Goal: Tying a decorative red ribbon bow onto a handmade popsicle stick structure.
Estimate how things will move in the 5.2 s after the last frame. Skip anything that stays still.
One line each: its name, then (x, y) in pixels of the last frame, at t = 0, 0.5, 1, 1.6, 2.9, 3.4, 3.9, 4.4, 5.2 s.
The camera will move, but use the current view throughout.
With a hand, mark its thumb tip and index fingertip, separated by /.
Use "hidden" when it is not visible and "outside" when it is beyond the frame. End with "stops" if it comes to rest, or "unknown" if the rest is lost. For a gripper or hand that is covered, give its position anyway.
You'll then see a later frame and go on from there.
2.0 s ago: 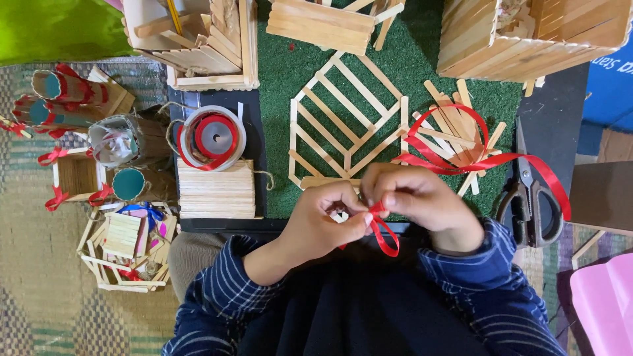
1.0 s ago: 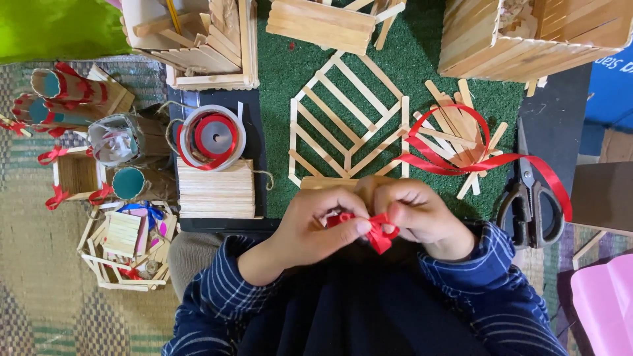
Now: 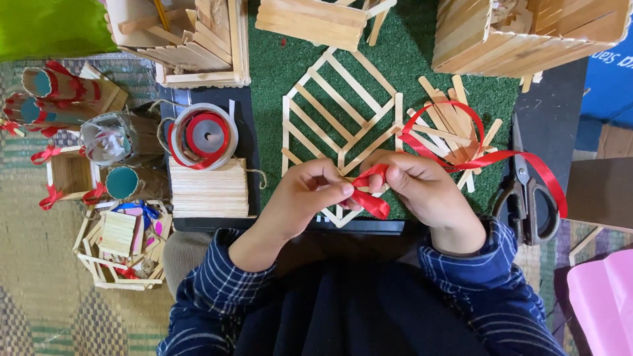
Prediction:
red satin ribbon bow: (358, 188) (366, 200) (349, 172) (364, 171) (351, 174) (344, 170) (341, 170) (332, 165) (332, 149)
left hand: (355, 192)/(351, 199) (362, 205)/(358, 210) (346, 174)/(347, 173) (366, 185)/(365, 177) (359, 185)/(358, 174) (354, 184)/(351, 171) (352, 182)/(347, 168) (342, 175)/(336, 167) (344, 156)/(339, 152)
right hand: (388, 168)/(373, 194) (393, 156)/(395, 195) (432, 134)/(410, 110) (415, 145)/(397, 130) (402, 151)/(403, 111) (353, 171)/(355, 173) (356, 177)/(361, 184) (358, 176)/(363, 184) (333, 182)/(341, 190)

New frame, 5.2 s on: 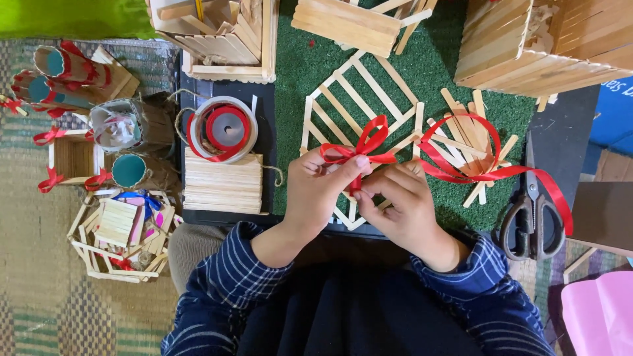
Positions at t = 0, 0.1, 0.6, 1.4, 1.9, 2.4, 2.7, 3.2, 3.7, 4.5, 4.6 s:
red satin ribbon bow: (356, 154) (357, 154) (358, 155) (357, 161) (381, 175) (362, 163) (364, 166) (373, 172) (389, 185) (396, 182) (400, 175)
left hand: (369, 162)/(361, 157) (370, 164)/(360, 157) (367, 162)/(362, 157) (367, 175)/(362, 168) (382, 191)/(381, 175) (365, 176)/(362, 169) (375, 174)/(371, 168) (379, 183)/(373, 176) (386, 198)/(387, 187) (386, 190)/(393, 183) (382, 186)/(394, 180)
right hand: (354, 186)/(361, 195) (353, 189)/(361, 197) (354, 191)/(364, 204) (415, 183)/(397, 182) (399, 170)/(397, 159) (387, 170)/(392, 144) (375, 182)/(392, 170) (391, 179)/(404, 149) (393, 179)/(399, 172) (397, 176)/(411, 155) (398, 171)/(415, 144)

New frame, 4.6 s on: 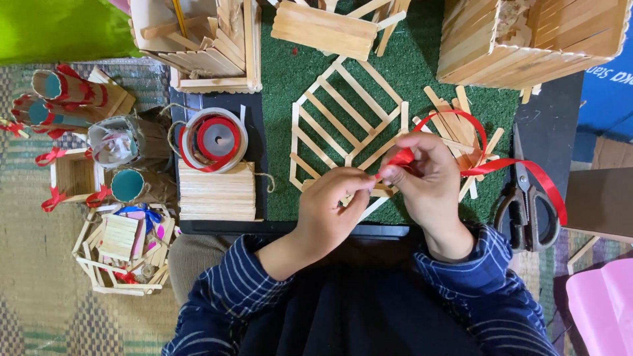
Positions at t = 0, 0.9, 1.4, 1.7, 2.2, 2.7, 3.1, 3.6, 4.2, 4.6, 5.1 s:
red satin ribbon bow: (384, 172) (367, 163) (349, 161) (359, 154) (355, 135) (359, 130) (355, 123) stops
long red satin ribbon strip: (526, 162) (526, 162) (526, 162) (526, 162) (526, 162) (526, 162) (526, 162) (530, 166) (578, 147) (317, 187) (306, 173)
left hand: (367, 184)/(378, 177) (361, 184)/(358, 155) (347, 167)/(333, 149) (358, 170)/(342, 133) (325, 136)/(330, 125) (330, 152)/(337, 146) (330, 142)/(338, 136) (340, 178)/(345, 167) (337, 189)/(356, 176) (302, 167)/(318, 128) (241, 144)/(256, 123)
right hand: (382, 168)/(397, 141) (381, 163)/(392, 126) (400, 167)/(409, 122) (386, 157)/(393, 122) (399, 121)/(395, 98) (368, 146)/(365, 132) (383, 122)/(379, 112) (435, 153)/(435, 136) (591, 177)/(602, 168) (338, 252)/(317, 253) (421, 183)/(406, 178)

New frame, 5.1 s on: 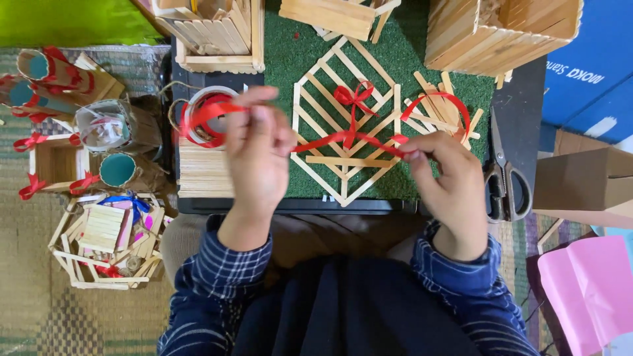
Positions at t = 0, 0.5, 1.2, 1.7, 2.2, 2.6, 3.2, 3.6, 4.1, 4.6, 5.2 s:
long red satin ribbon strip: (312, 144) (382, 147) (380, 162) (425, 132) (414, 133) (379, 141) (390, 156) (377, 176) (395, 158) (405, 156) (396, 155)
left hand: (257, 108)/(270, 89) (380, 170)/(375, 189) (379, 167)/(385, 142) (360, 143)/(373, 136) (357, 149)/(354, 135) (356, 162)/(354, 148) (366, 166)/(373, 168) (375, 176)/(379, 189) (384, 174)/(399, 142) (380, 173)/(392, 188) (363, 163)/(366, 187)
right hand: (417, 151)/(403, 147) (411, 146)/(404, 148) (373, 171)/(388, 139) (486, 120)/(497, 111) (477, 130)/(487, 123) (500, 126)/(558, 96) (427, 141)/(415, 137) (390, 170)/(365, 152) (403, 155)/(411, 139) (445, 129)/(452, 120) (414, 164)/(426, 99)

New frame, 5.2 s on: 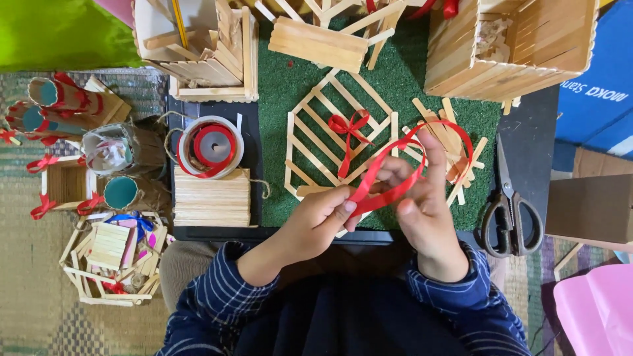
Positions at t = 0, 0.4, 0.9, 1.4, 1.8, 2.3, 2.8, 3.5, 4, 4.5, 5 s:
long red satin ribbon strip: (388, 196) (390, 198) (376, 195) (366, 189) (362, 189) (366, 186) (379, 171) (374, 220) (369, 230) (357, 180) (366, 199)
left hand: (355, 199)/(359, 224) (360, 201)/(362, 231) (354, 205)/(370, 206) (351, 204)/(352, 176) (342, 193)/(349, 179) (328, 188)/(340, 174) (308, 177)/(322, 168) (305, 202)/(317, 164) (372, 239)/(377, 239) (359, 191)/(360, 194) (363, 214)/(359, 211)
right hand: (406, 207)/(422, 134) (421, 181)/(458, 138) (381, 218)/(396, 184) (372, 193)/(373, 192) (372, 189)/(368, 194) (397, 185)/(393, 161) (427, 168)/(429, 159) (414, 233)/(416, 240) (387, 224)/(380, 233) (368, 179)/(353, 179) (366, 204)/(356, 199)

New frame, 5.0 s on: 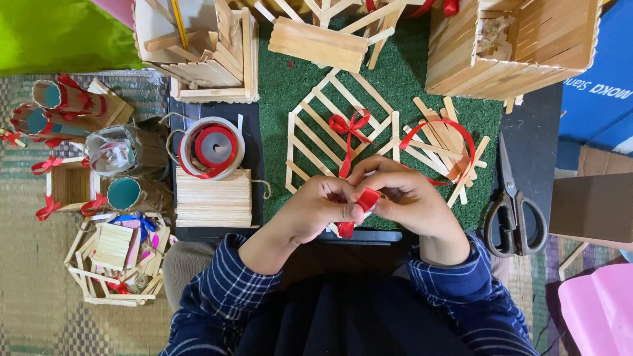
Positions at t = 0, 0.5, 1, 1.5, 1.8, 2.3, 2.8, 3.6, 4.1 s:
long red satin ribbon strip: (366, 200) (363, 193) (365, 185) (360, 185) (390, 180) (371, 190) (355, 177) (350, 185) (350, 189)
left hand: (363, 214)/(360, 212) (362, 203)/(354, 201) (360, 195)/(351, 200) (304, 158)/(316, 169) (325, 167)/(330, 181) (346, 195)/(343, 212) (315, 170)/(325, 187) (333, 169)/(339, 171) (343, 183)/(338, 185)
right hand: (366, 205)/(356, 200) (357, 198)/(348, 190) (364, 192)/(365, 193) (393, 194)/(389, 207) (435, 161)/(416, 186) (442, 163)/(425, 171) (395, 172)/(394, 170) (367, 176)/(379, 154) (352, 185)/(352, 184)

